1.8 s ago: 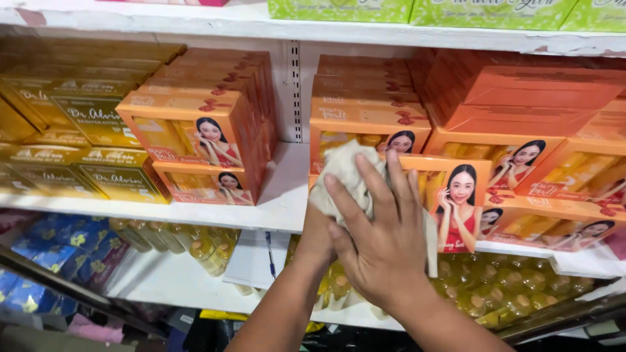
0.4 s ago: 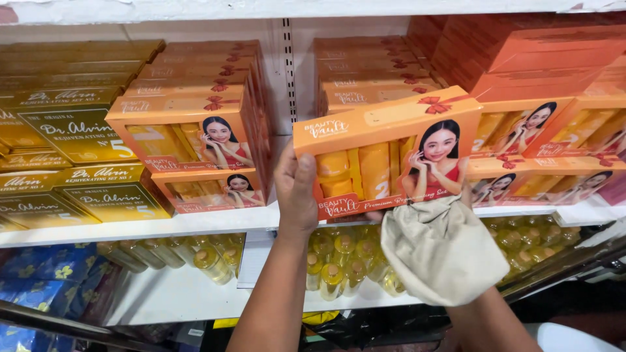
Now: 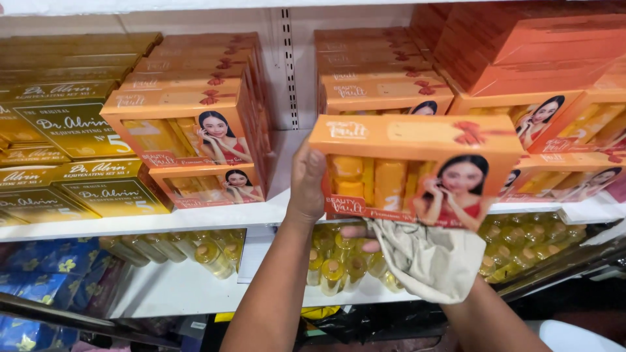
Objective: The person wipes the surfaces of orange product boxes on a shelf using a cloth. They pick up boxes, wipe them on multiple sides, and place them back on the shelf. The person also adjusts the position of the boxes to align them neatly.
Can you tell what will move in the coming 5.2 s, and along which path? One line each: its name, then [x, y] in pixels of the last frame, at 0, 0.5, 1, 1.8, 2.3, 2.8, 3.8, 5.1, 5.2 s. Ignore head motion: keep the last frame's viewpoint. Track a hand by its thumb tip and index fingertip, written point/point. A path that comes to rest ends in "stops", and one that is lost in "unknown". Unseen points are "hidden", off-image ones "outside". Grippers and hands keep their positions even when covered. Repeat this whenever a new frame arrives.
beige cloth: [432, 259] [513, 155] [476, 176] [419, 122] [428, 117] [407, 128] [419, 57] [402, 81] [402, 81]
orange Beauty Vault box: [411, 171] [463, 178] [401, 139] [382, 171] [373, 165] [376, 153] [289, 112] [225, 106] [243, 100]
left hand: [315, 152]/[338, 126] [381, 182]/[373, 150] [355, 187]/[346, 134] [338, 199]/[334, 147] [312, 197]/[318, 146] [329, 162]/[329, 128] [228, 137]/[237, 116] [243, 166]/[201, 113] [246, 162]/[206, 98]
right hand: [454, 163]/[386, 165] [514, 187]/[487, 143] [476, 169]/[519, 143] [413, 140]/[435, 88] [426, 127]/[429, 88] [408, 151]/[410, 108] [459, 84]/[434, 64] [241, 191]/[256, 108] [258, 186]/[296, 116]

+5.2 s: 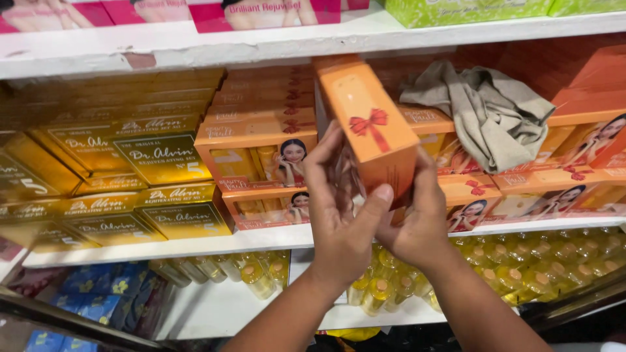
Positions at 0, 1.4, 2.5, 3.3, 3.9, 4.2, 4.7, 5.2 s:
orange Beauty Vault box: [364, 132] [357, 131] [269, 85] [271, 73] [274, 65] [271, 66] stops
left hand: [382, 189]/[340, 133] [246, 143]/[250, 93] [190, 95]/[186, 69] [218, 95]/[196, 66] [246, 95]/[239, 96] [268, 99]/[230, 55] [267, 93]/[234, 60] [265, 95]/[242, 75]
right hand: [365, 210]/[404, 144] [391, 191]/[396, 137] [305, 106]/[318, 81] [315, 86]/[333, 55] [288, 97]/[307, 63] [282, 99]/[299, 61] [283, 96]/[297, 59] [281, 116]/[304, 79]

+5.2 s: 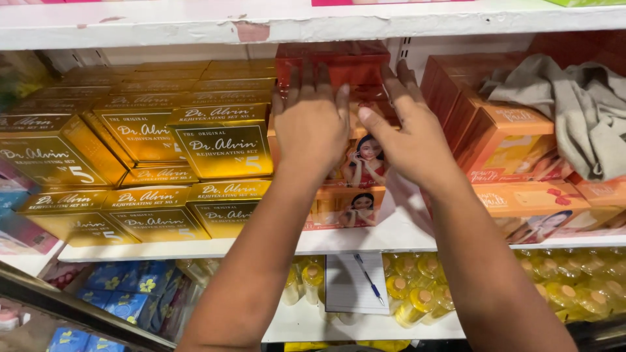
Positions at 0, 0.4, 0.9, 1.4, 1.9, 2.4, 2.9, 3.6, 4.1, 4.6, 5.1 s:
beige cloth: [572, 103] [572, 103] [572, 103] [590, 80] outside outside outside [550, 98] [571, 132] [506, 223] outside
orange Beauty Vault box: [518, 145] [518, 145] [518, 145] [518, 145] [518, 145] [531, 144] [499, 155] [461, 167] [465, 166] [515, 127] [515, 147]
left hand: [344, 92]/[317, 70] [400, 125]/[373, 86] [494, 147]/[470, 86] [532, 154]/[485, 114] [541, 144]/[489, 117] [551, 149]/[506, 121] [484, 128]/[461, 130] [457, 147]/[439, 133] [445, 142]/[428, 123] [461, 139]/[462, 133] [449, 140]/[468, 135]
right hand: [365, 113]/[387, 76] [406, 147]/[436, 86] [514, 159]/[538, 111] [566, 102]/[619, 52] [618, 88]/outside outside outside [527, 131]/[531, 95] [586, 105]/[588, 93] [555, 180]/[528, 172] outside

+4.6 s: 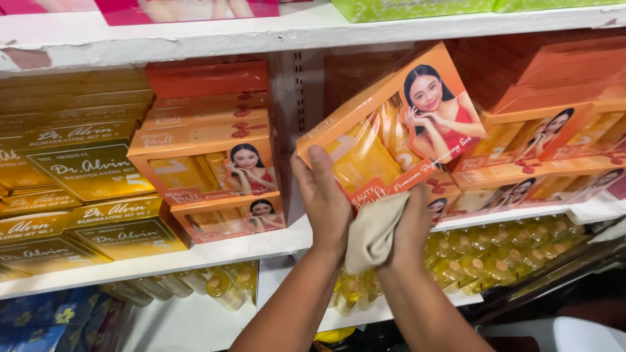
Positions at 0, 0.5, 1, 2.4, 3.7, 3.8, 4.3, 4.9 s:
beige cloth: [377, 230] [451, 212] [407, 229] [391, 152] [460, 193] [450, 186] [420, 176] [420, 176]
orange Beauty Vault box: [391, 132] [395, 150] [431, 138] [355, 172] [347, 184] [347, 191] [308, 195] [376, 161]
left hand: [313, 155]/[324, 146] [308, 155]/[335, 146] [335, 163]/[330, 145] [306, 180]/[312, 151] [312, 196]/[319, 163] [310, 200]/[316, 162] [294, 203]/[294, 167] [383, 204]/[344, 135]
right hand: [420, 184]/[402, 175] [513, 162]/[460, 128] [414, 185]/[494, 156] [381, 163]/[375, 129] [413, 176]/[407, 155] [425, 161]/[417, 146] [316, 222]/[323, 176] [380, 197]/[398, 154]

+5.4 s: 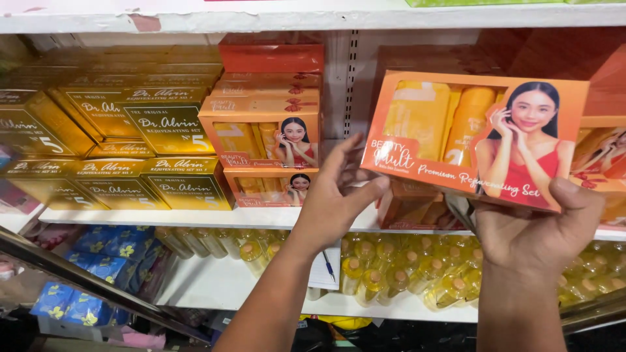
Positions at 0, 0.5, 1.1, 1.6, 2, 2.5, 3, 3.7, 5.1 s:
beige cloth: [462, 210] [462, 210] [462, 210] [462, 210] [462, 210] [462, 210] [462, 210] [462, 210] [520, 181]
orange Beauty Vault box: [474, 137] [351, 108] [269, 75] [257, 72] [267, 82] stops
left hand: [383, 183]/[353, 134] [288, 149]/[266, 111] [222, 103]/[211, 89] [215, 95]/[195, 76] [222, 113]/[173, 84] [270, 137]/[256, 103] [298, 146]/[282, 107] [429, 171]/[414, 137] [440, 195]/[416, 151]
right hand: [557, 174]/[550, 115] [466, 141]/[418, 112] [308, 93]/[323, 82] [285, 77]/[298, 74] [290, 98]/[334, 74] [284, 142]/[289, 109] [308, 148]/[313, 111] [452, 171]/[455, 137] [466, 177]/[463, 164]

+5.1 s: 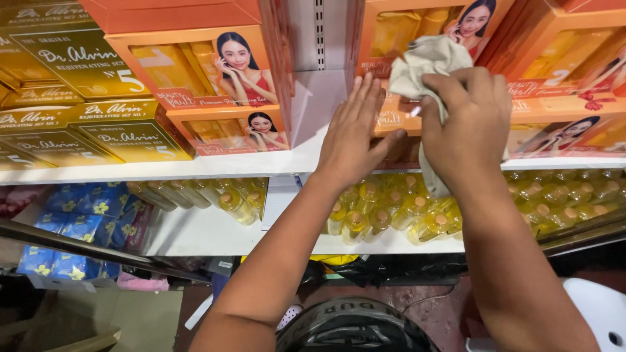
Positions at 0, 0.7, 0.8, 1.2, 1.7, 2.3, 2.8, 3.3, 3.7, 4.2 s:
beige cloth: [432, 78] [401, 114] [400, 113] [401, 126] [340, 126] [334, 110] [454, 158] [425, 221] [401, 196] [387, 184]
orange Beauty Vault box: [411, 132] [423, 131] [422, 130] [422, 142] [401, 150] [405, 149] [384, 150] [393, 122] [377, 107] [388, 96]
left hand: [400, 130]/[374, 78] [377, 154]/[383, 116] [376, 154]/[379, 117] [380, 164]/[360, 121] [352, 132]/[345, 111] [357, 136]/[344, 100] [319, 112]/[323, 92] [308, 103]/[352, 110] [278, 101]/[327, 95] [283, 112]/[309, 107]
right hand: [428, 106]/[423, 89] [391, 127]/[410, 103] [390, 128]/[409, 106] [392, 140]/[412, 120] [330, 153]/[334, 118] [336, 116]/[332, 79] [478, 90]/[459, 84] [403, 134]/[386, 129] [457, 114]/[427, 106] [449, 125]/[441, 113]

